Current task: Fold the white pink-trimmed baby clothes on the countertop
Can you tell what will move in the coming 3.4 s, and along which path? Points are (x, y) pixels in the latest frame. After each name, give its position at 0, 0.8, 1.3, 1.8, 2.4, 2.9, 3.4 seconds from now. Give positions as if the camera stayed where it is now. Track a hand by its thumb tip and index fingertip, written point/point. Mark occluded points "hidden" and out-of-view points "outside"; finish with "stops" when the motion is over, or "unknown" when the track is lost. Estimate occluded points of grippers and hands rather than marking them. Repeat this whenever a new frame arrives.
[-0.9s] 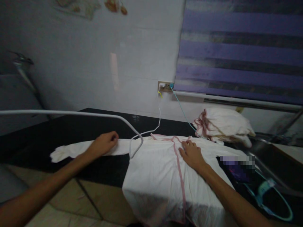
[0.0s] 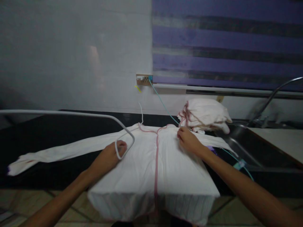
right hand: (181, 139)/(178, 139) (216, 135)/(215, 135) (237, 126)/(224, 126) (230, 109)/(226, 109) (146, 142)/(149, 139) (146, 149)/(147, 141) (145, 149)/(148, 135)

